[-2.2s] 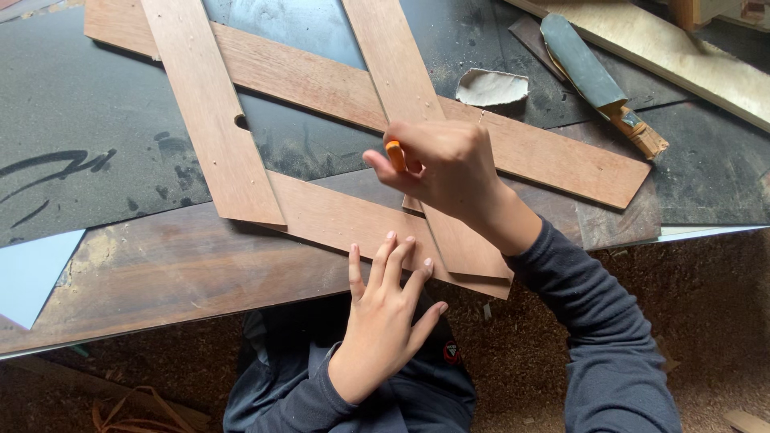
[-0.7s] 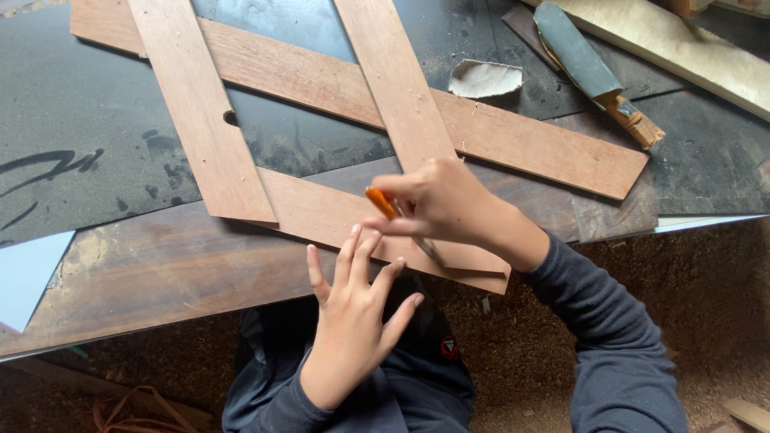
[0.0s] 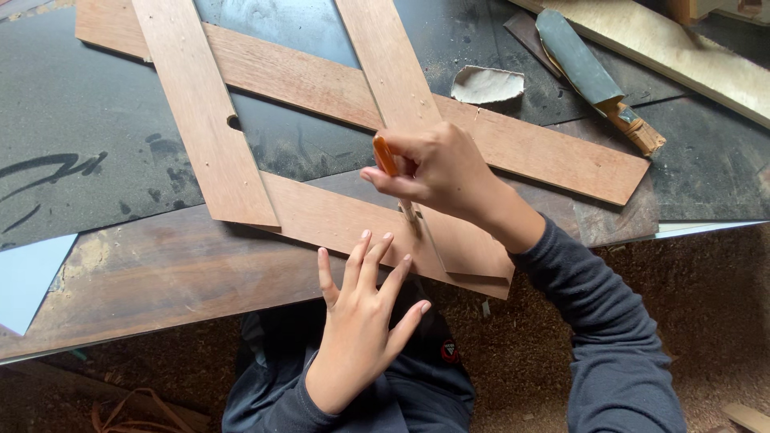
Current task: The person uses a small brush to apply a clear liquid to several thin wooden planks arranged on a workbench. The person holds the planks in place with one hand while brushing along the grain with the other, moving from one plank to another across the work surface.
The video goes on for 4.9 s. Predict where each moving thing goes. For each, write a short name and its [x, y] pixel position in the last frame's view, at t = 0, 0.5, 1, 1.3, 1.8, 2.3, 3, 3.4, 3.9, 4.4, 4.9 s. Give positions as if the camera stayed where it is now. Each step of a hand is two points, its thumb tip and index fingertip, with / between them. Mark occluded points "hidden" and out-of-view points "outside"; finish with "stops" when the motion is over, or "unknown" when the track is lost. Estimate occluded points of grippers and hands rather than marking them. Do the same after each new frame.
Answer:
small paintbrush with orange-tipped handle: [398, 188] [406, 195] [423, 161] [454, 191] [546, 237] [560, 309] [576, 285] [578, 275] [568, 252] [534, 169] [482, 90]
left hand: [425, 305]/[404, 258] [432, 309]/[412, 262] [451, 315]/[441, 263] [455, 313]/[443, 266] [448, 291]/[446, 248] [460, 283]/[460, 257] [463, 281]/[458, 260] [460, 278]/[455, 260] [458, 275]/[451, 256] [461, 275]/[453, 253] [461, 271]/[455, 251]
right hand: [368, 176]/[393, 171] [380, 181]/[399, 180] [410, 143]/[420, 144] [438, 169]/[444, 173] [564, 217]/[560, 220] [594, 306]/[579, 307] [618, 277]/[598, 283] [617, 264]/[600, 270] [599, 234]/[585, 243] [553, 160]/[543, 163] [482, 57]/[482, 68]

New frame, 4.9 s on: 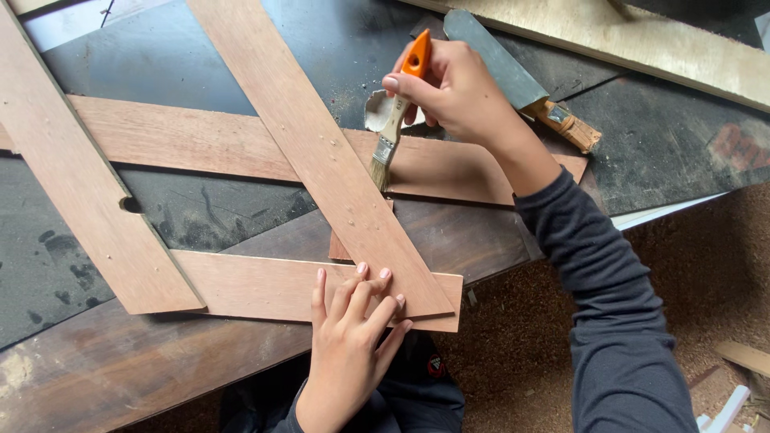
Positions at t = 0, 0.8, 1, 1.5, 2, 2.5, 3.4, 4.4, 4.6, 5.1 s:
small paintbrush with orange-tipped handle: [397, 114] [413, 111] [403, 95] [395, 103] [405, 116] [403, 120] [402, 110] [440, 113] [427, 121] [459, 105]
torn pale scrap of sandpaper: [387, 111] [387, 111] [387, 111] [395, 102] [394, 88] [401, 96] stops
right hand: [387, 79]/[393, 87] [397, 77]/[401, 90] [394, 64]/[399, 72] [385, 75]/[386, 82] [391, 93]/[394, 99] [396, 89]/[398, 97] [394, 77]/[400, 90] [431, 80]/[433, 98] [419, 96]/[426, 105] [454, 74]/[460, 86]

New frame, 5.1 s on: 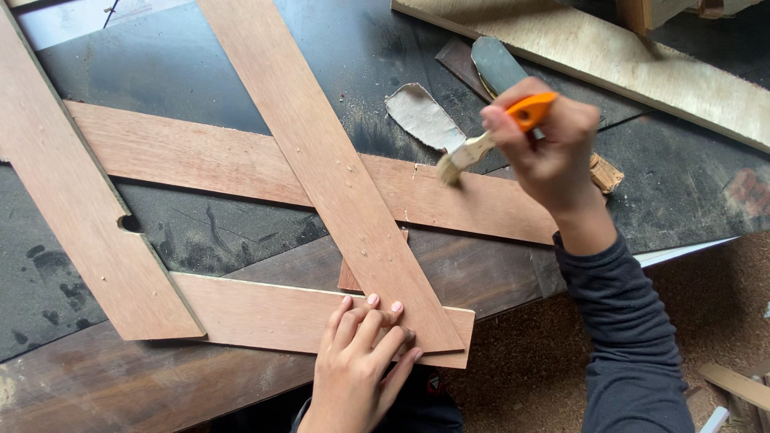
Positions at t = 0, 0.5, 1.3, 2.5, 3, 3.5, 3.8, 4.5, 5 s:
small paintbrush with orange-tipped handle: [490, 141] [536, 139] [518, 191] [543, 232] [534, 255] [563, 272] [539, 271] [644, 304] [562, 268]
left hand: [415, 353]/[401, 337] [416, 352]/[402, 338] [415, 353]/[403, 335] [409, 351]/[410, 311] [409, 352]/[410, 311] [411, 349]/[412, 309] [403, 355]/[407, 315] [418, 330]/[420, 291] [473, 287]/[469, 220]
right hand: [489, 111]/[491, 120] [541, 108]/[536, 120] [542, 165]/[531, 178] [579, 229]/[563, 231] [575, 265]/[563, 260] [608, 289]/[592, 283] [573, 280]/[564, 275] [689, 322]/[666, 314] [595, 279]/[582, 272]

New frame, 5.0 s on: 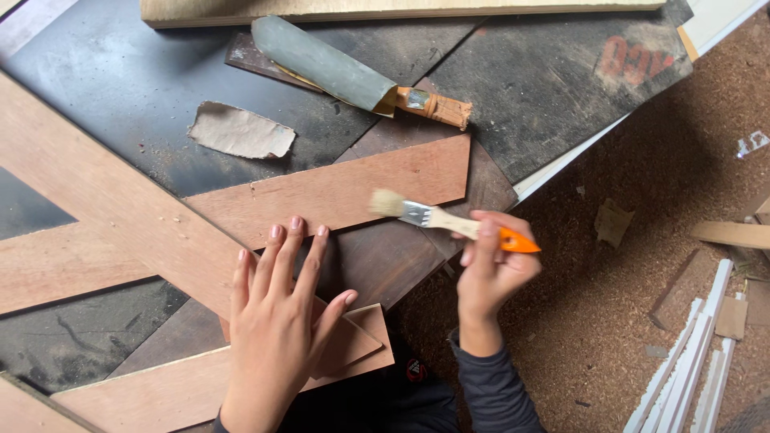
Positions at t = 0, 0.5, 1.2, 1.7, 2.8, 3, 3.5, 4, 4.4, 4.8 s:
small paintbrush with orange-tipped handle: [455, 223] [520, 218] [532, 197] [464, 216] [551, 207] [460, 222] [497, 207] [533, 207] [446, 202] [506, 190]
left hand: [354, 291]/[317, 227] [347, 276]/[315, 225] [348, 273]/[315, 224] [348, 275]/[317, 225] stops
right hand: [488, 222]/[478, 218] [569, 224]/[549, 223] [578, 196]/[563, 196] [498, 219]/[490, 216] [595, 209]/[574, 209] [500, 222]/[489, 221] [537, 210]/[524, 207] [579, 205]/[565, 204] [487, 196]/[475, 197] [547, 190]/[534, 186]

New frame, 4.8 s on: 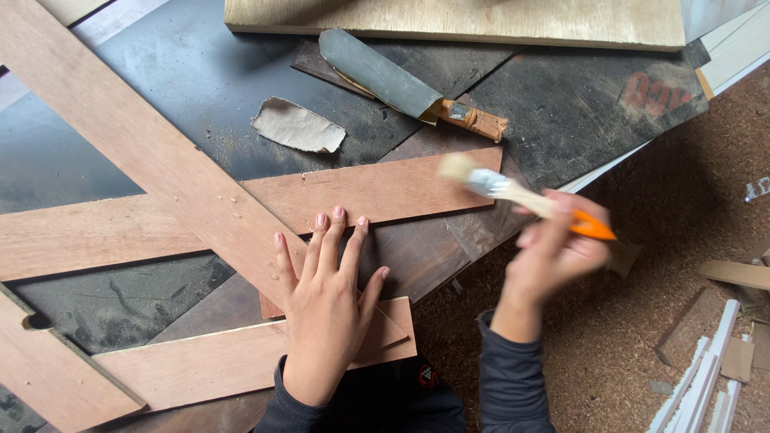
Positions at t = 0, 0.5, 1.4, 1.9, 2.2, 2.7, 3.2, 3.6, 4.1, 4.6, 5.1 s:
small paintbrush with orange-tipped handle: [527, 198] [581, 187] [538, 174] [552, 171] [568, 174] [369, 226] [273, 214] [164, 180] [147, 137] [20, 54] outside
left hand: [383, 269]/[357, 221] [382, 269]/[358, 219] [383, 269]/[357, 219] [386, 274]/[359, 220] [374, 301]/[345, 247] [322, 317]/[278, 270] [316, 313]/[221, 264] [325, 314]/[234, 257] [315, 324]/[218, 253] [299, 309]/[213, 244] [301, 310]/[213, 243]
right hand: [565, 199]/[552, 196] [613, 177]/[602, 180] [583, 173]/[570, 174] [584, 163]/[581, 165] [612, 168]/[597, 174] [377, 213]/[373, 200] [271, 207]/[269, 195] [150, 169]/[150, 157] [122, 117]/[129, 118] [6, 39]/[18, 30] outside

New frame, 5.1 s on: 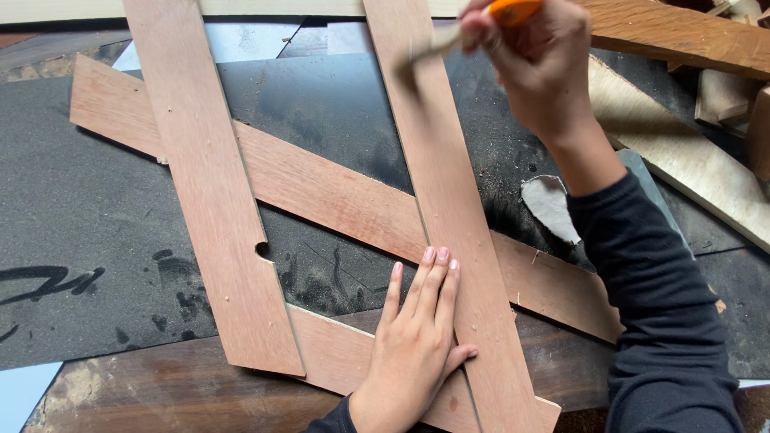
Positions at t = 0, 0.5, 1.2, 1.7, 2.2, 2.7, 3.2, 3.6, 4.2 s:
small paintbrush with orange-tipped handle: [460, 35] [460, 98] [473, 79] [479, 2] [474, 54] [485, 0] [502, 40] [479, 92] [453, 32]
left hand: [477, 359]/[449, 263] [475, 357]/[449, 261] [477, 359]/[450, 262] [479, 358]/[451, 261] [479, 358]/[452, 262] [490, 351]/[452, 269] [426, 297]/[417, 217] [441, 255]/[440, 185] [436, 252]/[437, 185]
right hand: [473, 30]/[471, 35] [453, 57]/[454, 66] [475, 29]/[472, 48] outside [471, 12]/[474, 27] outside outside/[506, 25] [479, 53]/[476, 75] outside/[452, 14]

